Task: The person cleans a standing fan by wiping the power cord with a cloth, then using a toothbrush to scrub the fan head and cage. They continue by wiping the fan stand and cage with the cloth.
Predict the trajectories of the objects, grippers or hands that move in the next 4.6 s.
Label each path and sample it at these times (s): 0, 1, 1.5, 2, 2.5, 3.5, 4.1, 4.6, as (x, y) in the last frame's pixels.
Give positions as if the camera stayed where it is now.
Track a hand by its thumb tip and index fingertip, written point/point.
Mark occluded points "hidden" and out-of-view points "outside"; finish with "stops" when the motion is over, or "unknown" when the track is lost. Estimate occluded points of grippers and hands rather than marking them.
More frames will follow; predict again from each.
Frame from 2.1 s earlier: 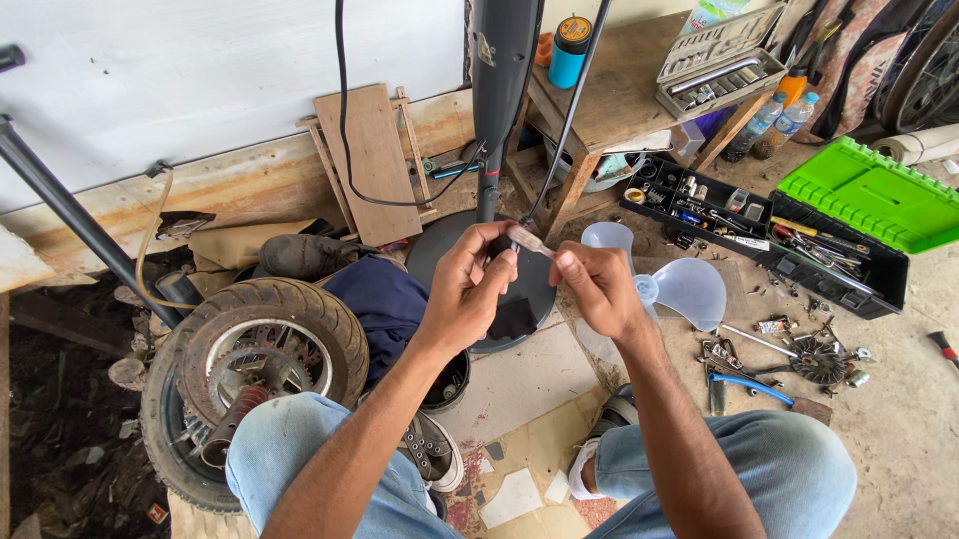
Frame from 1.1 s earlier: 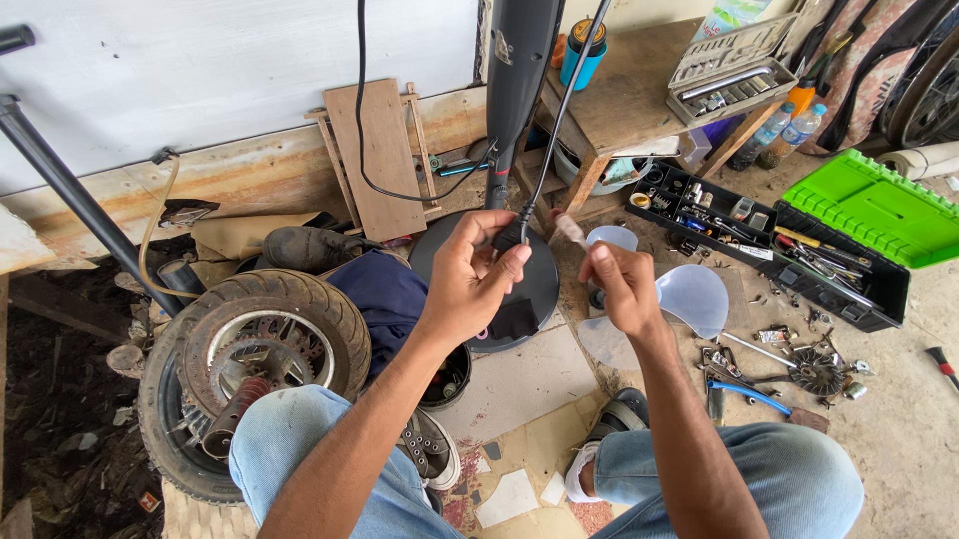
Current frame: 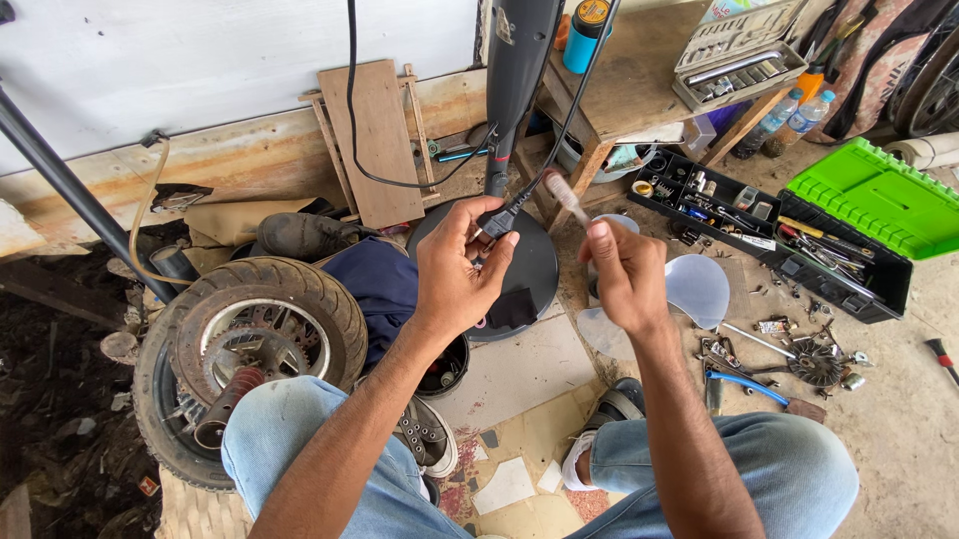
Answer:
red toothbrush: (581, 216) (576, 238) (560, 273) (540, 343) (527, 359) stops
black cloth: (512, 308) (512, 308) (512, 308) (512, 308) (511, 310) (550, 196) (534, 177) outside
black power cord with plug: (577, 97) (571, 109) (556, 122) (556, 109) (576, 87) (603, 65) (610, 23) (593, 114)
left hand: (513, 236)/(499, 206) (484, 214)/(514, 244) (514, 207)/(521, 224) (505, 196)/(520, 195) (497, 196)/(513, 196) (524, 213)/(525, 211) (536, 244)/(523, 233) (537, 244)/(529, 235)
right hand: (601, 227)/(586, 259) (589, 241)/(579, 273) (563, 288)/(561, 293) (528, 355)/(544, 353) (521, 321)/(526, 290) (581, 181)/(563, 167) (561, 148)/(555, 133) outside

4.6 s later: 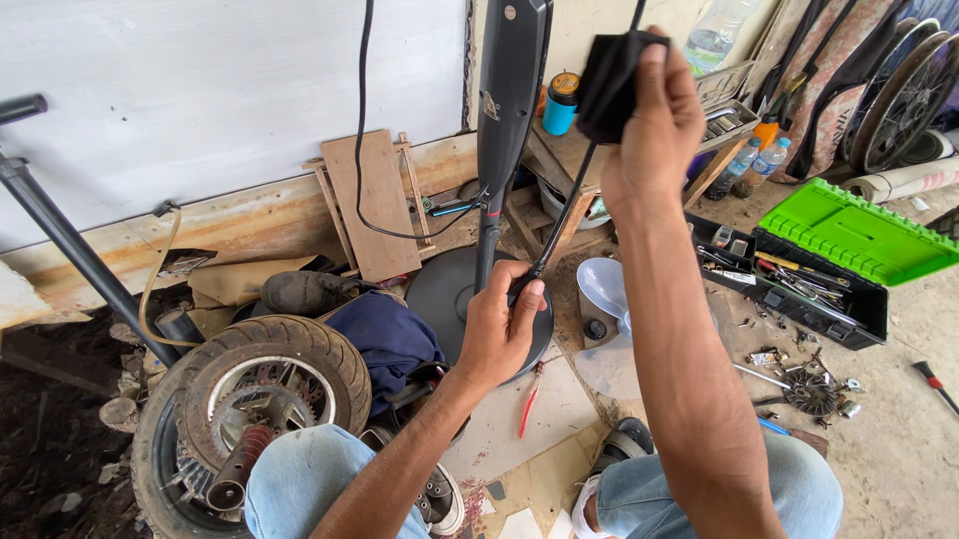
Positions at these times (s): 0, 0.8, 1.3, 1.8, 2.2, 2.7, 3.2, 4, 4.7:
black cloth: (616, 85) (551, 267) (549, 269) (578, 263) (568, 269) (571, 273) (588, 258) (577, 271) (585, 269)
black power cord with plug: (581, 172) (615, 126) (619, 128) (631, 142) (627, 144) (644, 147) (595, 147) (585, 149) (611, 153)
left hand: (539, 286)/(531, 278) (522, 274)/(515, 279) (525, 273)/(516, 282) (532, 272)/(540, 268) (542, 277)/(532, 274) (521, 268)/(526, 253) (521, 267)/(539, 258) (526, 272)/(537, 275) (540, 277)/(552, 290)
right hand: (653, 59)/(643, 41) (554, 266)/(541, 263) (550, 262)/(538, 271) (599, 247)/(581, 237) (557, 271)/(548, 264) (553, 276)/(551, 275) (578, 254)/(576, 251) (559, 269)/(551, 271) (584, 261)/(557, 261)

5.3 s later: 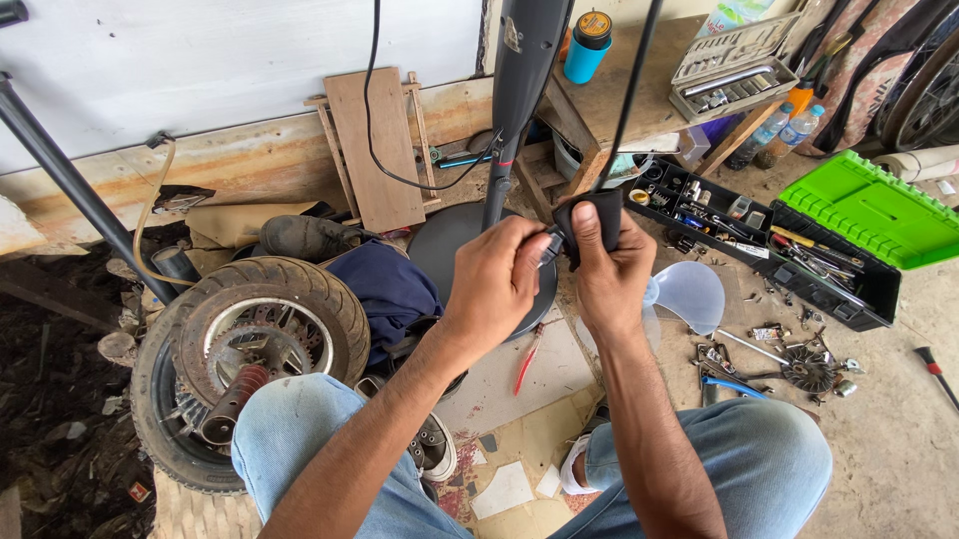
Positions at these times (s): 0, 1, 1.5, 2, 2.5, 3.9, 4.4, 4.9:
black cloth: (590, 220) (621, 18) (561, 229) (615, 53) outside (591, 231) (530, 227) (591, 214)
black power cord with plug: (631, 90) outside (601, 45) outside outside (505, 187) (507, 200) (525, 211)
left hand: (547, 240)/(540, 238) (543, 250)/(535, 243) (520, 234)/(514, 237) (558, 184)/(550, 161) outside (505, 205)/(524, 212) (518, 227)/(526, 236) (464, 214)/(459, 236)
right hand: (583, 211)/(568, 212) outside/(595, 32) (561, 213)/(542, 221) (614, 27)/(588, 59) outside (597, 224)/(587, 212) (533, 245)/(529, 197) (579, 225)/(592, 211)

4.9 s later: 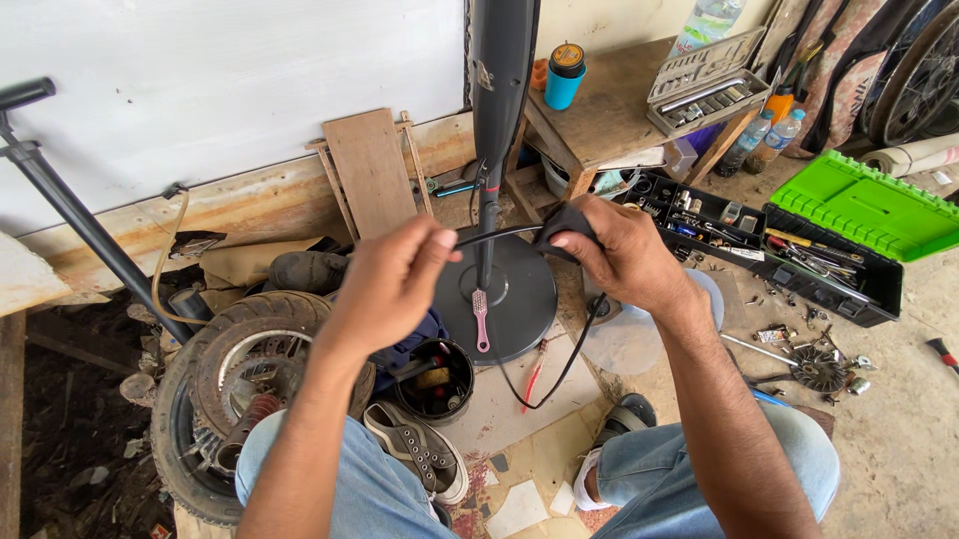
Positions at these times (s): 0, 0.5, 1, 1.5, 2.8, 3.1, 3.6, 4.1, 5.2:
black cloth: (563, 231) (621, 210) (568, 247) (561, 272) (603, 222) (626, 200) (596, 211) (622, 191) (558, 292)
black power cord with plug: (502, 232) (511, 210) (520, 250) (548, 345) (505, 217) (504, 152) (449, 180) (447, 373) (514, 423)
left hand: (446, 239)/(444, 258) (414, 223)/(414, 263) (486, 250)/(475, 292) (531, 284)/(531, 306) (398, 230)/(410, 280) (373, 242)/(393, 288) (308, 208)/(349, 263) (452, 221)/(473, 253) (493, 324)/(491, 328)
right hand: (553, 241)/(566, 228) (608, 217)/(622, 207) (562, 263)/(569, 246) (553, 289)/(560, 273) (589, 228)/(599, 227) (618, 197)/(621, 202) (583, 211)/(597, 213) (627, 181)/(610, 186) (560, 275)/(561, 274)

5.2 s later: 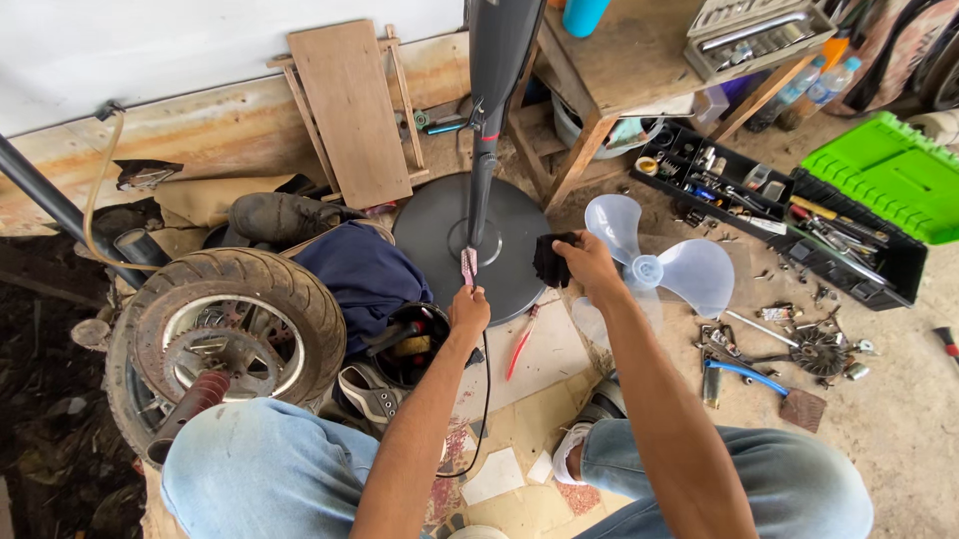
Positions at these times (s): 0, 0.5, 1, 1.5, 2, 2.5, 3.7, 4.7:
red toothbrush: (520, 344) (520, 344) (524, 338) (529, 314) (581, 240) (677, 166) hidden hidden
black cloth: (553, 259) (492, 302) (492, 302) (492, 302) (492, 302) (492, 302) hidden hidden
left hand: (480, 289)/(478, 293) (470, 297)/(473, 299) (477, 298)/(471, 307) (480, 293)/(468, 298) (490, 248)/(487, 273) (530, 155)/(527, 160) unknown
right hand: (558, 245)/(559, 243) (518, 287)/(523, 289) (516, 348)/(537, 343) (522, 321)/(523, 331) (573, 249)/(555, 266) (666, 183)/(618, 201) outside unknown

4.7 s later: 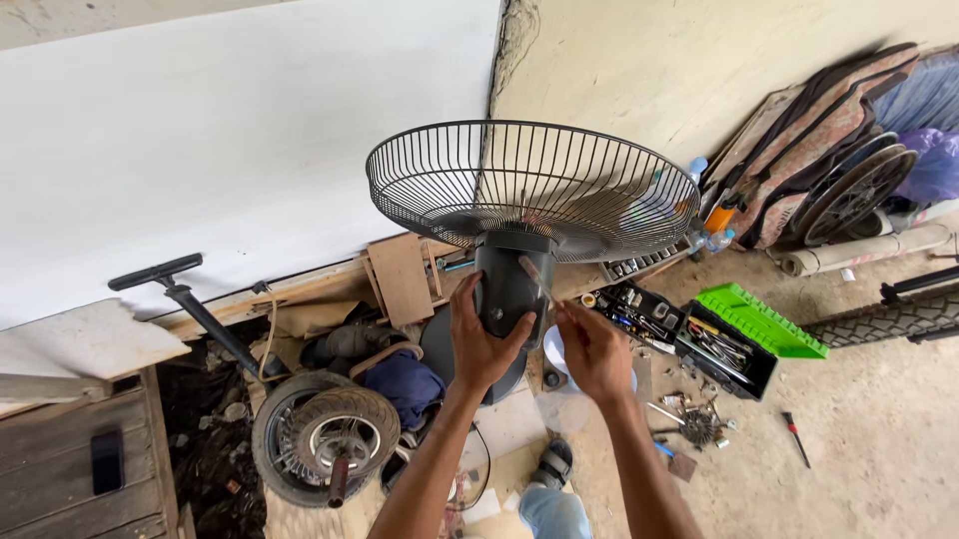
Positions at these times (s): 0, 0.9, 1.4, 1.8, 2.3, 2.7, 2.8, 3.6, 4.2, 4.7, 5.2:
red toothbrush: (550, 295) (549, 311) (537, 304) (545, 280) (545, 281) (568, 297) (562, 286) (537, 270) (559, 278) (559, 293) (534, 277)
left hand: (530, 315)/(477, 273) (538, 336)/(479, 274) stops
right hand: (563, 314)/(566, 301) (562, 329)/(562, 314) (548, 316)/(544, 310) (555, 291)/(555, 281) (555, 294)/(556, 286) (580, 313)/(576, 309) (574, 298)/(570, 293) (550, 280)/(552, 277) (564, 290)/(555, 300) (561, 310)/(552, 327) (543, 280)/(550, 287)

